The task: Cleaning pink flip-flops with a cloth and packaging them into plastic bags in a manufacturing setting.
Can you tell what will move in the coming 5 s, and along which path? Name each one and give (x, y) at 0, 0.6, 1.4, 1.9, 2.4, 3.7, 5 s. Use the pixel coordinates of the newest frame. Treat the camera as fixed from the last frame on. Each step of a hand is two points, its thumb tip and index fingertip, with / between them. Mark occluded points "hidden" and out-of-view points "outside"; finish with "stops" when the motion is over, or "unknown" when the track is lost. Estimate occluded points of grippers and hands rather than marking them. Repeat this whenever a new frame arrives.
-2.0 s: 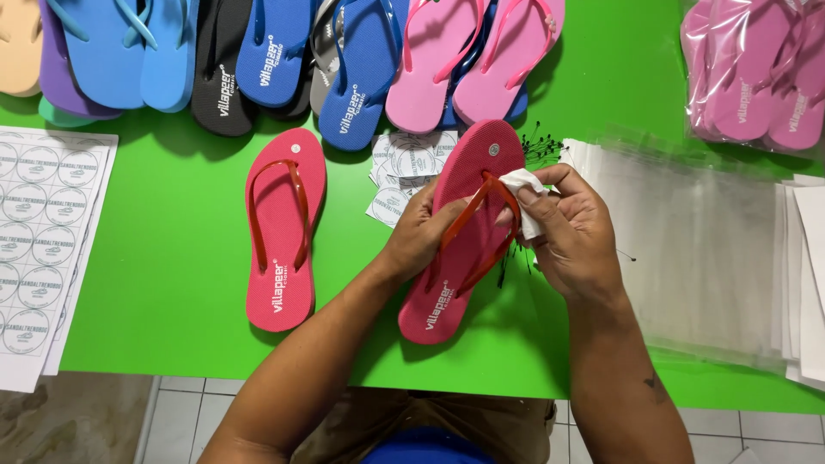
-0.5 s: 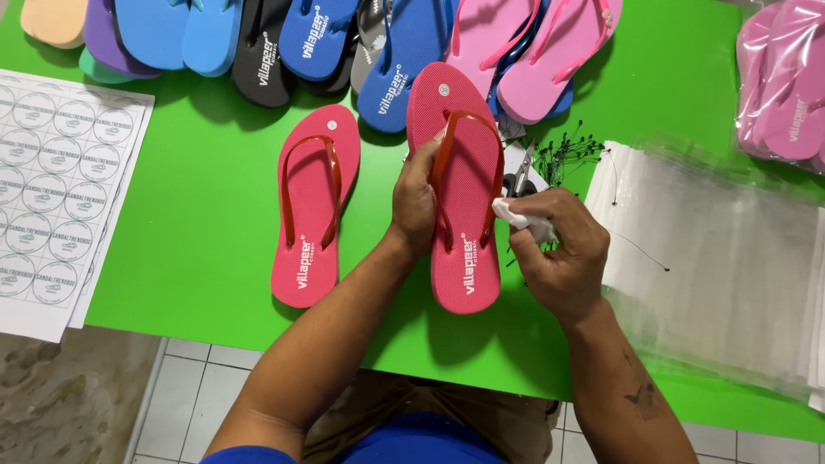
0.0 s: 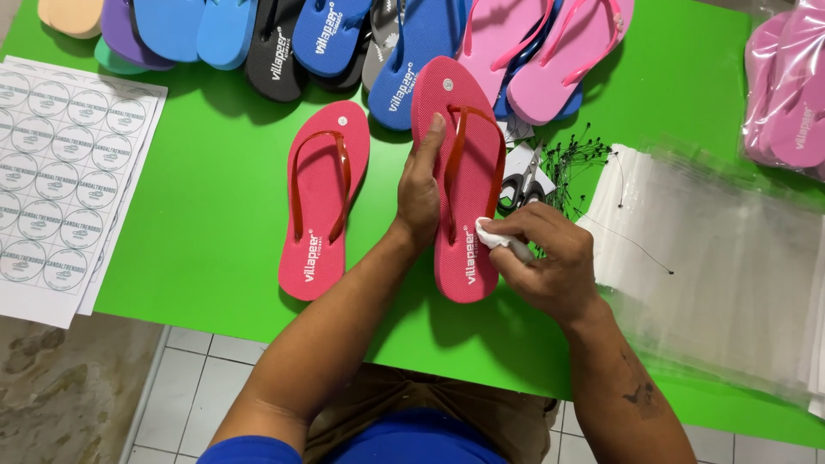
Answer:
pink-red flip-flop (right foot): (460, 180) (494, 219) (508, 220) (497, 212) (492, 207) stops
small white cloth: (500, 238) (530, 218) (547, 197) (503, 225) (554, 205) (528, 113) (569, 116)
left hand: (431, 124)/(452, 115) (504, 155)/(528, 146) (493, 169)/(542, 209) (484, 162)/(519, 168) (494, 143)/(528, 150) (530, 196)/(514, 170) (527, 220)/(517, 166)
right hand: (493, 233)/(484, 224) (526, 218)/(523, 200) (543, 198)/(537, 190) (495, 228)/(488, 214) (548, 205)/(547, 194) (525, 123)/(534, 111) (557, 121)/(558, 100)

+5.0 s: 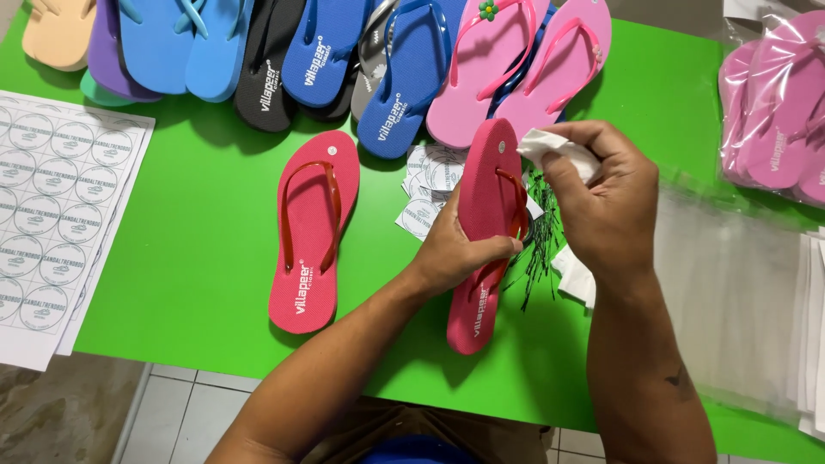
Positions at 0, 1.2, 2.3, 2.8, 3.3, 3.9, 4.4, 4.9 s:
pink-red flip-flop (right foot): (485, 236) (489, 231) (488, 224) (486, 223) (485, 223) (474, 218) stops
small white cloth: (557, 152) (515, 174) (521, 193) (515, 196) (534, 192) (558, 164) (502, 192) (488, 190)
left hand: (519, 250)/(507, 196) (514, 248)/(518, 203) (527, 240)/(516, 176) (525, 239)/(517, 183) (515, 216)/(513, 166) (425, 167)/(511, 151) (461, 162)/(473, 168) (443, 148)/(487, 165)
right hand: (545, 157)/(545, 137) (496, 168)/(495, 150) (510, 202)/(506, 180) (502, 205)/(497, 184) (530, 207)/(527, 181) (541, 162)/(547, 161) (491, 193)/(493, 185) (489, 196)/(491, 185)

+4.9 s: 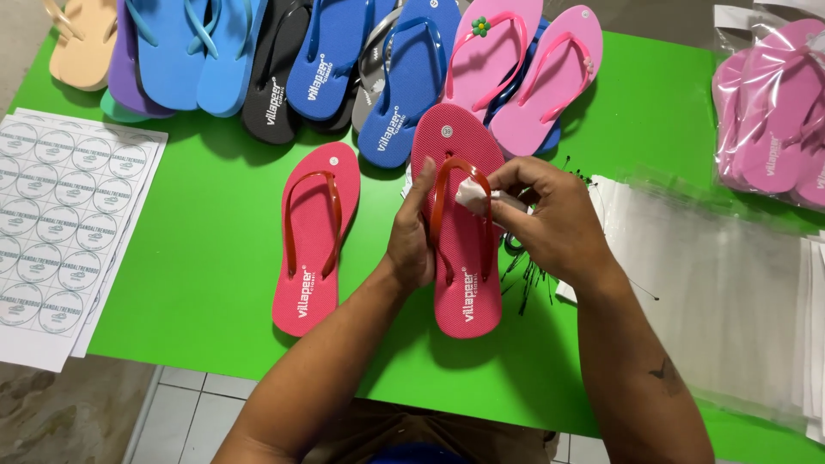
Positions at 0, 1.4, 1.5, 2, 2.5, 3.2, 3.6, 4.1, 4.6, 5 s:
pink-red flip-flop (right foot): (462, 220) (487, 248) (479, 243) (467, 218) (485, 222) (491, 215) (495, 206) (509, 220) (484, 200) (491, 203)
small white cloth: (480, 197) (555, 135) (572, 130) (503, 200) (499, 227) (596, 198) (524, 220) (553, 205) (560, 209) (513, 225)
left hand: (435, 158)/(478, 173) (469, 176)/(517, 201) (454, 171)/(498, 187) (432, 161)/(487, 172) (458, 181)/(528, 208) (453, 184)/(515, 200) (456, 191)/(520, 202) (476, 197)/(537, 240) (448, 188)/(510, 202) (463, 201)/(505, 204)
right hand: (481, 204)/(482, 192) (537, 131)/(560, 134) (560, 122)/(584, 129) (494, 200)/(506, 200) (489, 227)/(506, 222) (591, 194)/(600, 202) (510, 227)/(523, 223) (557, 200)/(559, 203) (556, 205)/(567, 207) (506, 222)/(516, 218)

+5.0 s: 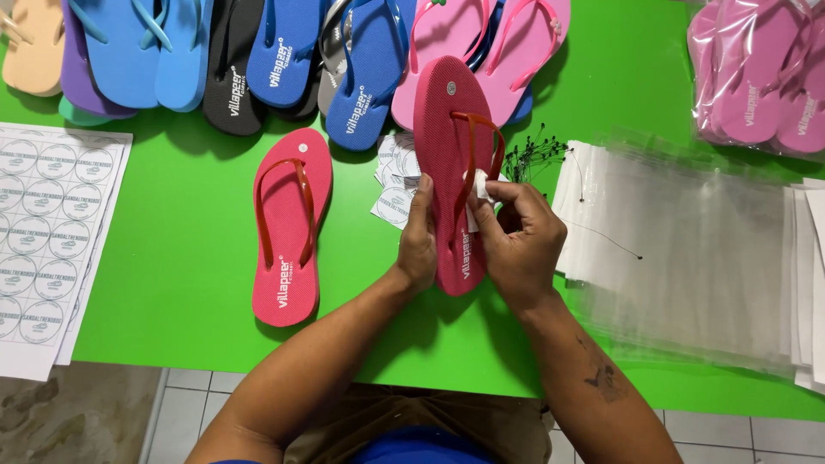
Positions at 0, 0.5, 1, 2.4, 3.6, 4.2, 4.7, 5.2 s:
pink-red flip-flop (right foot): (456, 175) (453, 172) (427, 155) (382, 142) (351, 149) (391, 152) (435, 155) (477, 194)
small white cloth: (480, 196) (484, 186) (484, 193) (436, 224) (440, 217) (484, 189) (515, 184) (573, 160)
left hand: (428, 175)/(471, 175) (419, 166)/(465, 160) (401, 151)/(444, 134) (352, 157)/(408, 130) (351, 165)/(370, 136) (363, 158)/(422, 137) (477, 192)/(469, 173) (498, 234)/(483, 214)
right hand: (473, 193)/(482, 189) (487, 186)/(491, 182) (484, 189)/(488, 178) (438, 233)/(438, 223) (435, 218)/(450, 215) (481, 183)/(494, 183) (512, 177)/(516, 169) (577, 161)/(583, 142)

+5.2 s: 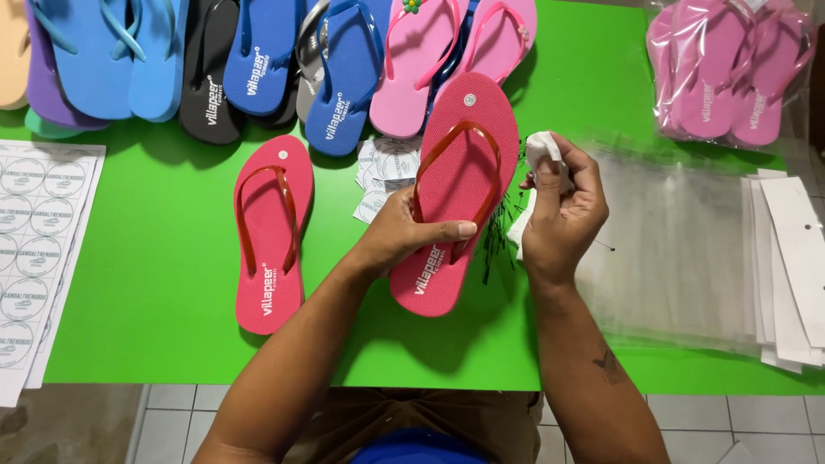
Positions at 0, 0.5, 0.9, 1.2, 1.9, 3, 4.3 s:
pink-red flip-flop (right foot): (455, 193) (430, 171) (388, 146) (349, 139) (451, 183) (462, 225) (483, 188)
small white cloth: (544, 157) (487, 182) (458, 208) (460, 218) (475, 189) stops
left hand: (476, 231)/(461, 213) (462, 197)/(443, 186) (425, 159)/(404, 159) (384, 140)/(365, 147) (471, 231)/(453, 198) (468, 270)/(464, 245) (377, 252)/(353, 208)
right hand: (548, 159)/(553, 141) (482, 178)/(486, 163) (449, 209)/(451, 195) (451, 217)/(445, 209) (539, 165)/(519, 148) (556, 165)/(519, 196) (519, 165)/(521, 149)

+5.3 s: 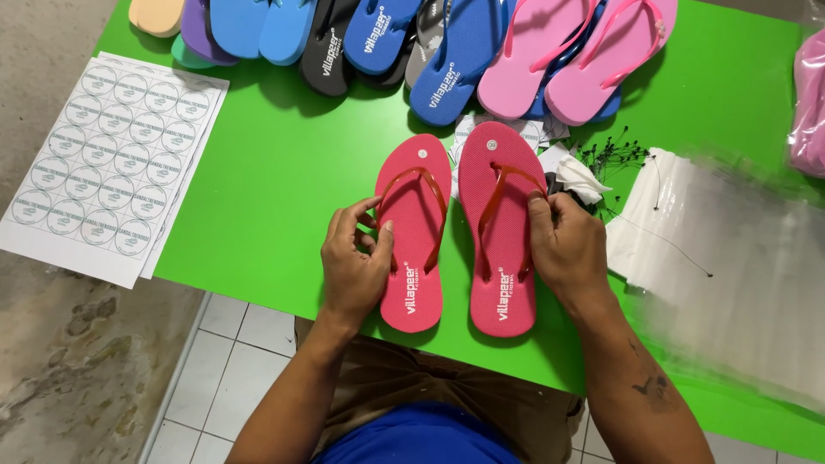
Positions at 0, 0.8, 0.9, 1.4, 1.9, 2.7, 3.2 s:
thin black tag fastener string: (670, 241) (670, 241) (670, 241) (670, 241) (670, 241) (647, 223) (637, 197)
left hand: (384, 224)/(377, 197) (404, 228)/(382, 202) (410, 230)/(382, 199) (416, 235)/(382, 194) (407, 229)/(379, 195) stops
right hand: (532, 194)/(532, 221) (519, 197)/(542, 246) (513, 190)/(542, 246) (508, 196)/(537, 242) (524, 192)/(547, 239) (652, 234)/(657, 245) (653, 184)/(651, 193)

